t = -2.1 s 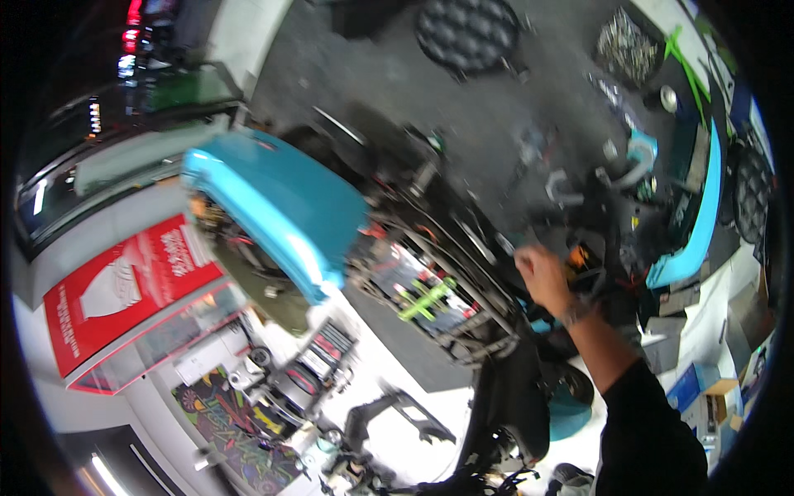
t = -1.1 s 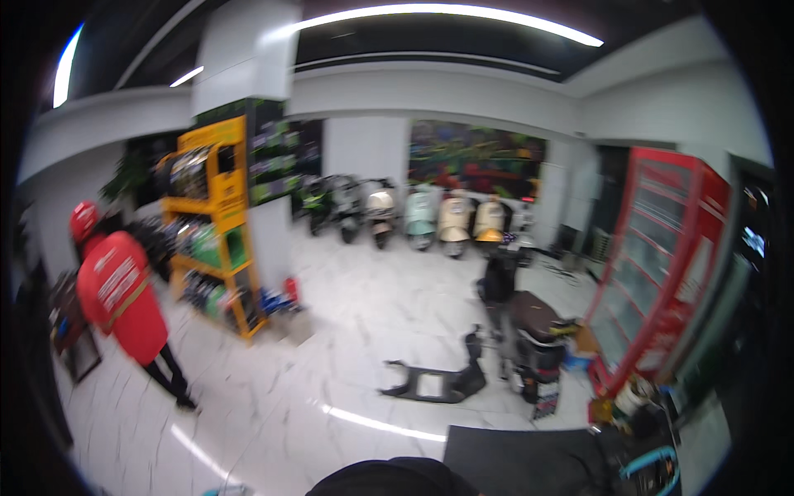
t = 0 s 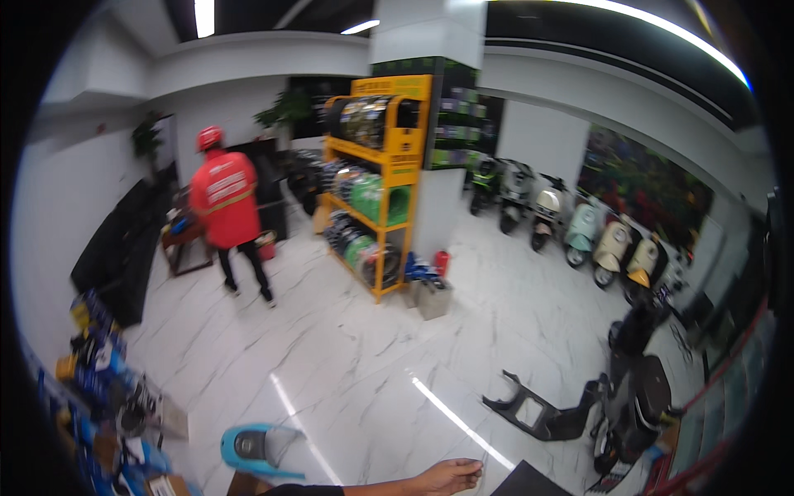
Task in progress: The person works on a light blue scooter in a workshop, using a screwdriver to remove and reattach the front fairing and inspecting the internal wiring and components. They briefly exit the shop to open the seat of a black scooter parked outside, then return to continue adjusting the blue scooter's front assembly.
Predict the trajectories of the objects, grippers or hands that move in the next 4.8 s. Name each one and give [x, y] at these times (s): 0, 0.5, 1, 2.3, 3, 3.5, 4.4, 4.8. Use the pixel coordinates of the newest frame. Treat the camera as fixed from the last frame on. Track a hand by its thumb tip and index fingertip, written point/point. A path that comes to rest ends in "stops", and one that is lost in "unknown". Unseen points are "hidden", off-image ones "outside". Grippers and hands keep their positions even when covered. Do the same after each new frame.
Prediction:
red-handled screwdriver: hidden [569, 490] [592, 411] [693, 419] hidden hidden outside outside
left hand: [476, 464]/[478, 468] [518, 393]/[520, 397] [552, 355]/[551, 361] [688, 372]/[687, 377] unknown
right hand: outside [606, 486]/[597, 493] [626, 433]/[605, 434] [687, 433]/[690, 434] unknown

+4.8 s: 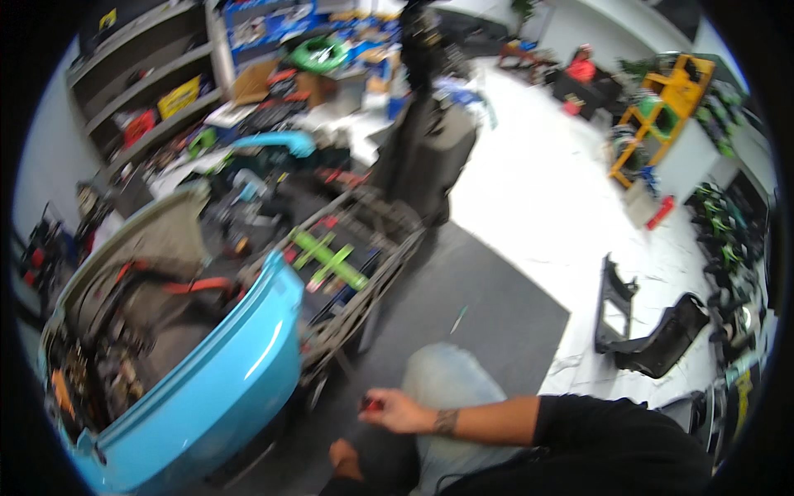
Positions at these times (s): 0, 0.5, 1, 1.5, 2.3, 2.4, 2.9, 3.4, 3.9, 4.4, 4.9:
red-handled screwdriver: [362, 391] [377, 390] [378, 426] [382, 435] [388, 425] [390, 425] [387, 427] [388, 428] [389, 429] hidden hidden
left hand: [348, 448]/[347, 448] [329, 403]/[330, 396] [304, 400]/[315, 395] [306, 401]/[319, 396] [311, 394]/[323, 389] [309, 393]/[321, 386] [322, 391]/[332, 388] [333, 445]/[335, 439] unknown
right hand: [362, 419]/[363, 412] [377, 435]/[378, 429] [394, 470]/[392, 464] [404, 474]/[403, 470] [407, 466]/[404, 464] [407, 466]/[405, 464] [408, 463]/[405, 459] [423, 477]/[434, 469] [470, 459]/[460, 436] unknown

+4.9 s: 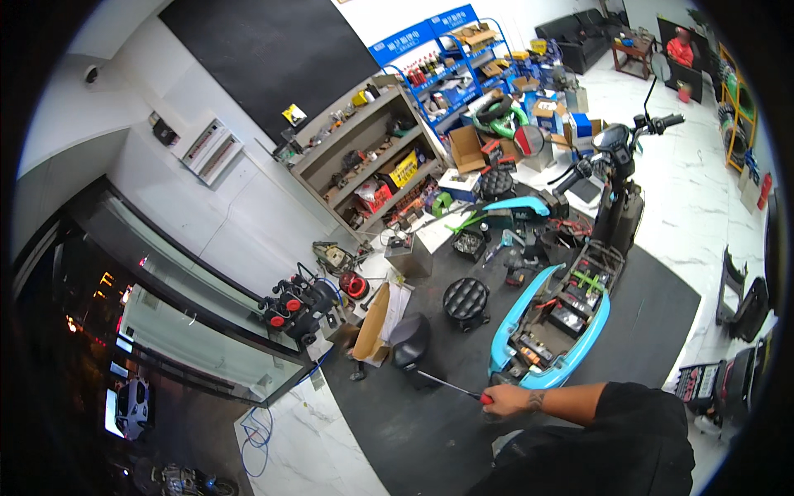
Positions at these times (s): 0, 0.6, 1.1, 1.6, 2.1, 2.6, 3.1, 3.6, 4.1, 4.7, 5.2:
red-handled screwdriver: [459, 389] [392, 356] [503, 331] [541, 339] [520, 373] [476, 371] [470, 294] hidden hidden hidden [503, 320]
black scooter handlebar with mirrors: [617, 146] [617, 146] [617, 146] [617, 146] [617, 146] [615, 150] [636, 152] stops
left hand: outside [332, 457]/[338, 459] [279, 359]/[281, 365] [417, 272]/[416, 277] [549, 236]/[545, 233] [576, 226]/[574, 225] [579, 164]/[579, 167] [481, 264]/[477, 264] [489, 265]/[482, 265] [512, 258]/[510, 254] [547, 276]/[549, 275]
right hand: [483, 412]/[486, 403] [408, 379]/[413, 374] [494, 355]/[503, 354] [523, 351]/[527, 357] [508, 369]/[510, 377] [464, 360]/[462, 371] [449, 294]/[449, 309] [424, 321]/[422, 328] [453, 305]/[451, 313] [469, 309]/[467, 317] [495, 326]/[496, 329]

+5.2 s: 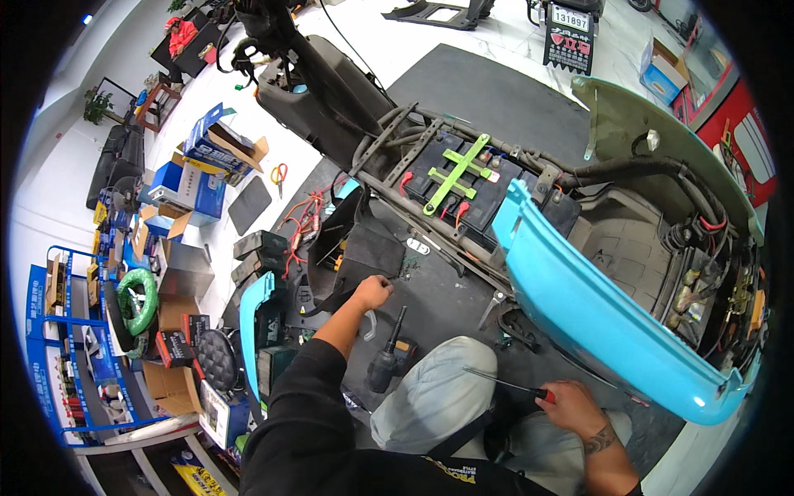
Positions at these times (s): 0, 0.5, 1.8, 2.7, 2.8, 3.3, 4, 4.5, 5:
red-handled screwdriver: [519, 387] [543, 405] [548, 426] [554, 417] [560, 417] [558, 395] [530, 396] stops
black fabric tool bag: [352, 250] [353, 245] [349, 229] stops
small metal screw: hidden hidden hidden hidden hidden [487, 342] [456, 341] [455, 344] [455, 351]
left hand: [393, 290]/[389, 287] [359, 249]/[345, 246] [405, 259]/[409, 256] [399, 305]/[403, 301] [399, 314]/[400, 307] [475, 352]/[485, 337] [443, 336]/[456, 335] [445, 340]/[457, 340] [445, 350]/[454, 344]
right hand: [539, 403]/[541, 397] [553, 428]/[560, 420] [549, 448]/[558, 449] [553, 437]/[564, 431] [558, 437]/[567, 429] [554, 424]/[565, 412] [561, 429]/[577, 415] [558, 432]/[575, 418] [576, 424]/[578, 412]

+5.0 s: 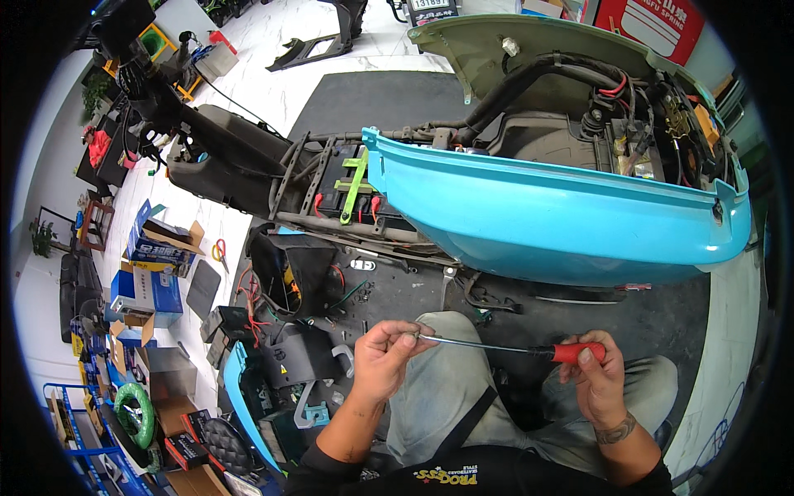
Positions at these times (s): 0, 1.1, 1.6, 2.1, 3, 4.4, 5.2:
red-handled screwdriver: [521, 350] hidden hidden hidden hidden hidden outside
left hand: [407, 339]/[414, 330] [594, 330]/[598, 324] unknown
right hand: [585, 352]/[582, 340] [539, 338]/[523, 368] unknown

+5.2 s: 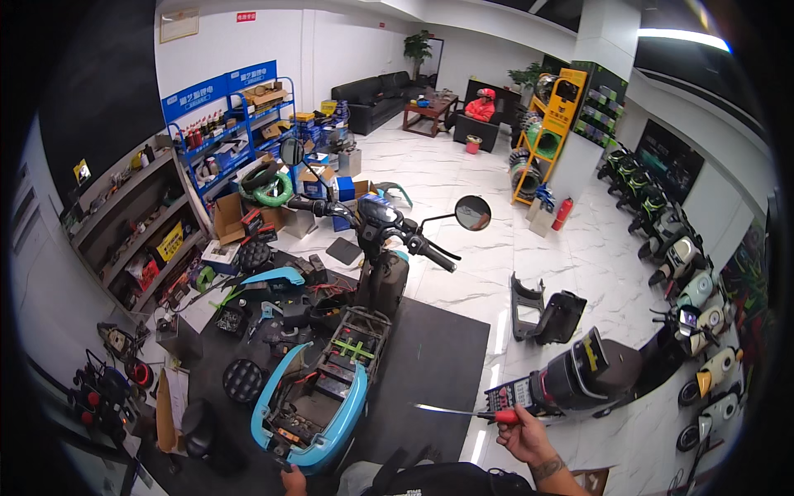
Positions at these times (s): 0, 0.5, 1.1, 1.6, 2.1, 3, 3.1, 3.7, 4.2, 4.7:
red-handled screwdriver: [474, 414] [374, 350] [348, 398] [344, 402] [334, 410] [333, 411] [333, 410] [333, 402] [330, 397] [330, 394]
light blue scooter side fairing: [345, 422] [344, 426] [340, 423] [340, 426] [336, 431] [351, 435] [353, 434] stops
left hand: [290, 464]/[281, 470] [303, 463]/[303, 473] [313, 461]/[305, 483] [310, 470]/[307, 486] [308, 467]/[306, 484] [317, 477]/[317, 486] [318, 475]/[318, 484] [318, 469]/[321, 479] stops
right hand: [520, 404]/[504, 417] [405, 343]/[400, 347] [357, 375]/[349, 383] [355, 380]/[349, 387] [345, 388]/[341, 392] [337, 400]/[332, 404] [337, 399]/[332, 403] [337, 395]/[330, 399] stops

